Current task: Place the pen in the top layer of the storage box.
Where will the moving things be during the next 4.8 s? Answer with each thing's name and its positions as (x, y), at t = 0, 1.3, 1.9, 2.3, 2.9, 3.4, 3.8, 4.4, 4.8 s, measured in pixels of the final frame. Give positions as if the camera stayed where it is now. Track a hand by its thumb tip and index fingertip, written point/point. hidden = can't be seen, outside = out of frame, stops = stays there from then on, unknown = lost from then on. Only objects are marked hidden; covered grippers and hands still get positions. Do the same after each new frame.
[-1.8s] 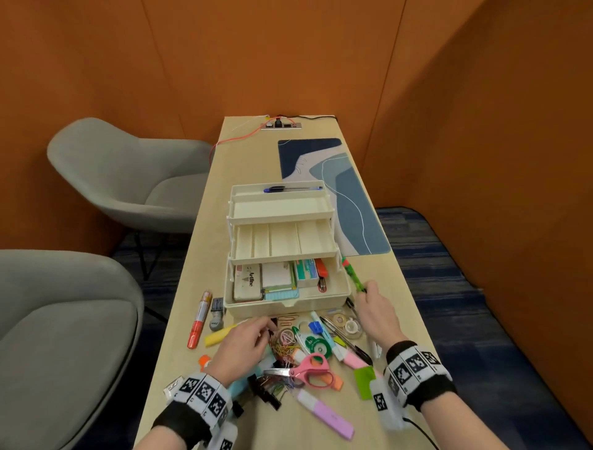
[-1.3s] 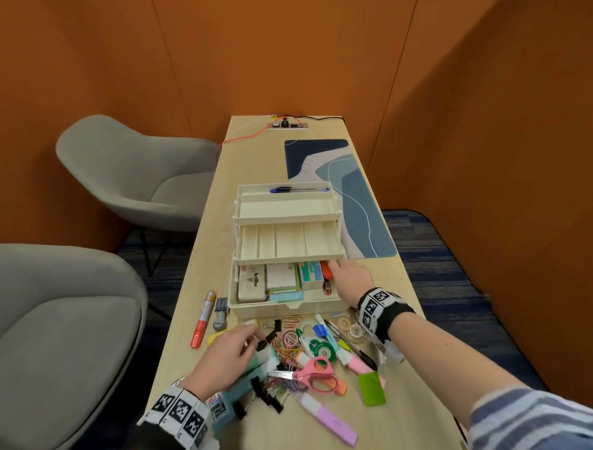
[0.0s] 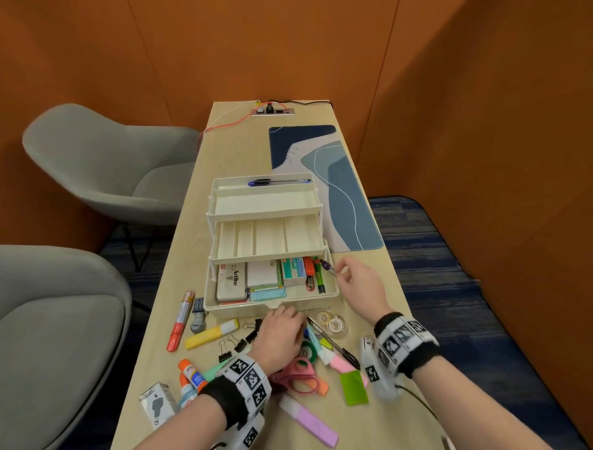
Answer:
small dark metal tool: (328, 267) (314, 285) stops
black pen: (334, 342) (349, 329) (222, 327) (235, 250) (259, 132) (257, 159) (270, 178) (261, 182) (255, 185)
light blue pen: (316, 343) hidden (306, 335) (323, 311) (345, 207) (304, 160) (290, 165) (273, 181) (278, 183)
left hand: (302, 325)/(306, 317) (328, 323)/(336, 318) (218, 336)/(220, 330) (223, 261)/(233, 245) (258, 148)/(259, 142) (261, 162)/(250, 155) (247, 172)/(256, 172) (256, 182)/(259, 173) (223, 261)/(232, 252)
right hand: (341, 272)/(336, 272) (384, 344)/(374, 337) (320, 346)/(320, 341) (345, 323)/(340, 332) (343, 236)/(341, 234) (318, 170)/(316, 170) (308, 164)/(306, 164) (294, 182)/(286, 174) (296, 265)/(280, 250)

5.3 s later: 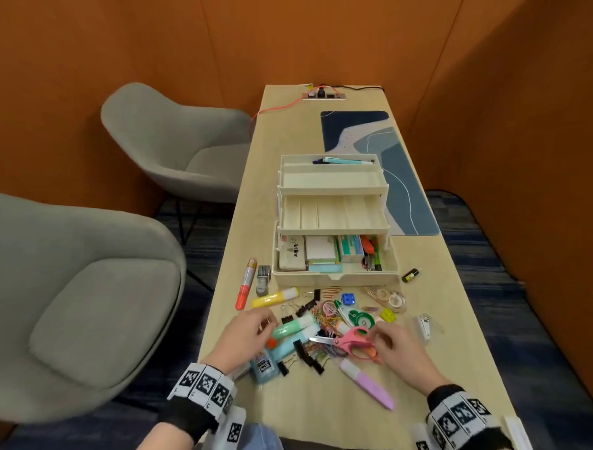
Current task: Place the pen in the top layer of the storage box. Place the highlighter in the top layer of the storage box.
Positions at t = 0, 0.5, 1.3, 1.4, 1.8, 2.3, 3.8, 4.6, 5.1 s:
purple highlighter: (367, 383) (365, 374) (359, 350) (364, 354) (427, 344) (441, 337) (360, 168) (342, 171) (354, 171)
orange highlighter: (357, 341) (357, 341) (357, 341) (357, 341) (421, 325) (434, 315) (352, 176) (345, 179) (355, 178)
pink highlighter: (395, 336) (395, 336) (395, 336) (395, 336) (394, 335) (404, 338) (353, 187) (347, 187) (355, 184)
pink scissors: (349, 342) (354, 339) (291, 308) stops
left hand: (277, 322)/(279, 326) (345, 344)/(343, 327) (285, 313)/(280, 308) (287, 311)/(282, 306) (374, 330)/(378, 319) (383, 321)/(391, 316) (347, 179)/(338, 163) (340, 182)/(327, 168) (335, 174)/(334, 169)
right hand: (371, 338)/(366, 344) (370, 379)/(367, 362) (360, 351)/(367, 348) (366, 357)/(373, 353) (421, 353)/(431, 354) (435, 344)/(448, 350) (359, 177)/(361, 176) (356, 169)/(345, 161) (399, 217)/(390, 203)

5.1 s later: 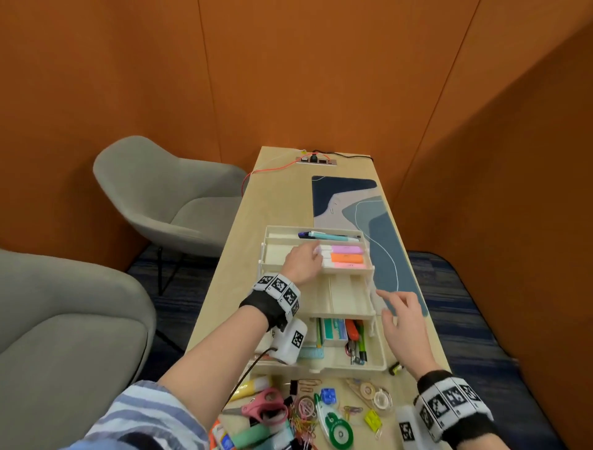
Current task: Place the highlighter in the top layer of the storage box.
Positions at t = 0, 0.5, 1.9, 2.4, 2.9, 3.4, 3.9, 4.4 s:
yellow highlighter: (248, 387) (248, 387) (248, 387) (248, 387) (257, 384) (267, 381) (283, 307) (295, 249)
green highlighter: (255, 433) (255, 433) (269, 424) (256, 424) (260, 386) (262, 392) (297, 245) (297, 241)
blue highlighter: (276, 440) (276, 440) (275, 441) (294, 440) outside (339, 417) (338, 389) (347, 371)
left hand: (319, 253)/(319, 245) (275, 400)/(284, 390) (255, 429)/(265, 404) (235, 442)/(251, 415) (246, 394)/(248, 382) (251, 396)/(256, 377) (281, 244)/(282, 239) (296, 248)/(288, 239)
right hand: (385, 307)/(376, 290) (372, 440)/(357, 436) (288, 445)/(284, 431) (308, 441)/(305, 442) outside (348, 448)/(342, 422) (341, 394)/(338, 391) (349, 399)/(345, 364)

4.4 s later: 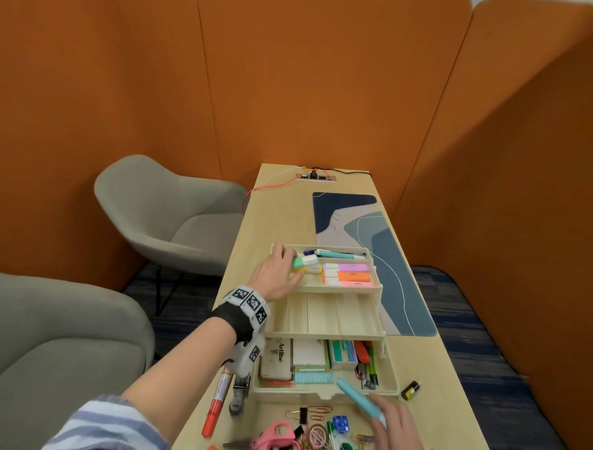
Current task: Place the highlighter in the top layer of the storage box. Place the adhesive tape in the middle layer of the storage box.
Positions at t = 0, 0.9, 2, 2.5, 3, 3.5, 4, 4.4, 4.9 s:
green highlighter: (304, 262) (295, 274) stops
blue highlighter: (360, 400) (322, 276) (295, 281) stops
pink scissors: (271, 438) (271, 438) (271, 438) (285, 447) (287, 447) outside (284, 449) (276, 448) (276, 448)
left hand: (302, 269)/(295, 260) (269, 266)/(275, 258) (262, 382)/(270, 379) outside outside (255, 449)/outside (284, 447)/(289, 437) outside/(384, 447) (391, 432)/(401, 414)
right hand: (364, 430)/(359, 392) (339, 281)/(333, 271) (386, 444)/(368, 427) outside/(338, 433) outside outside outside outside outside

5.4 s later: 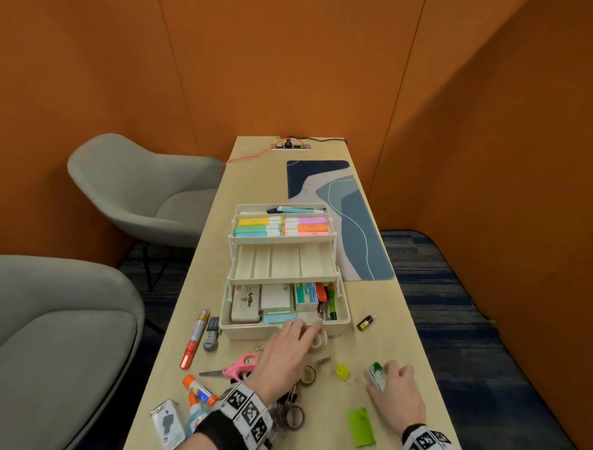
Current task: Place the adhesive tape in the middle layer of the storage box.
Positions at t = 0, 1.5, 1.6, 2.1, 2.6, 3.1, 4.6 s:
green correction tape dispenser: (378, 374) (279, 258) (278, 259) (275, 256) (286, 267) hidden hidden
clear beige tape dispenser: (318, 339) (231, 326) (231, 329) (234, 329) (283, 260) stops
left hand: (305, 350)/(322, 319) (230, 341)/(232, 305) (229, 344)/(231, 309) (232, 344)/(235, 307) (259, 275)/(285, 253) (278, 281)/(297, 259) (267, 385)/(274, 381)
right hand: (365, 383)/(383, 372) (275, 264)/(277, 248) (272, 265)/(276, 247) (277, 260)/(279, 249) (305, 292)/(300, 283) (328, 331)/(319, 324) (336, 362)/(325, 341)

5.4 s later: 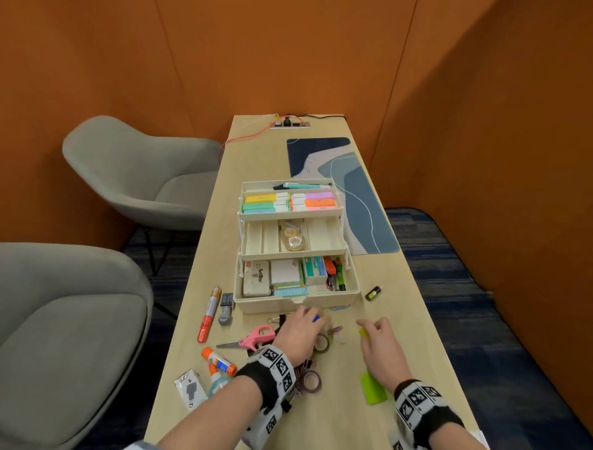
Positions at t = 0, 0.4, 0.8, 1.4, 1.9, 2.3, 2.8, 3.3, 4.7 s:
pink scissors: (256, 340) (256, 340) (256, 340) (256, 340) (256, 340) (256, 340) (256, 340) (248, 344) (310, 279)
blue pencil sharpener: (317, 318) (314, 311) (250, 191) (252, 187) (252, 188) (250, 189) (244, 190) stops
yellow pencil sharpener: (363, 332) (352, 313) (308, 202) (267, 179) (262, 184) (258, 188) stops
left hand: (305, 333)/(328, 312) (312, 324)/(315, 315) (258, 192)/(252, 184) (254, 185)/(254, 181) (242, 189)/(249, 186) (242, 189)/(247, 188) (212, 238)/(221, 229) (221, 346)/(227, 345) (199, 316)/(197, 304)
right hand: (363, 336)/(357, 320) (344, 321)/(345, 311) (306, 207)/(309, 202) (262, 182)/(266, 178) (257, 182)/(261, 184) (268, 189)/(256, 188) (264, 234)/(252, 229) (256, 353)/(247, 325) (313, 279)/(311, 279)

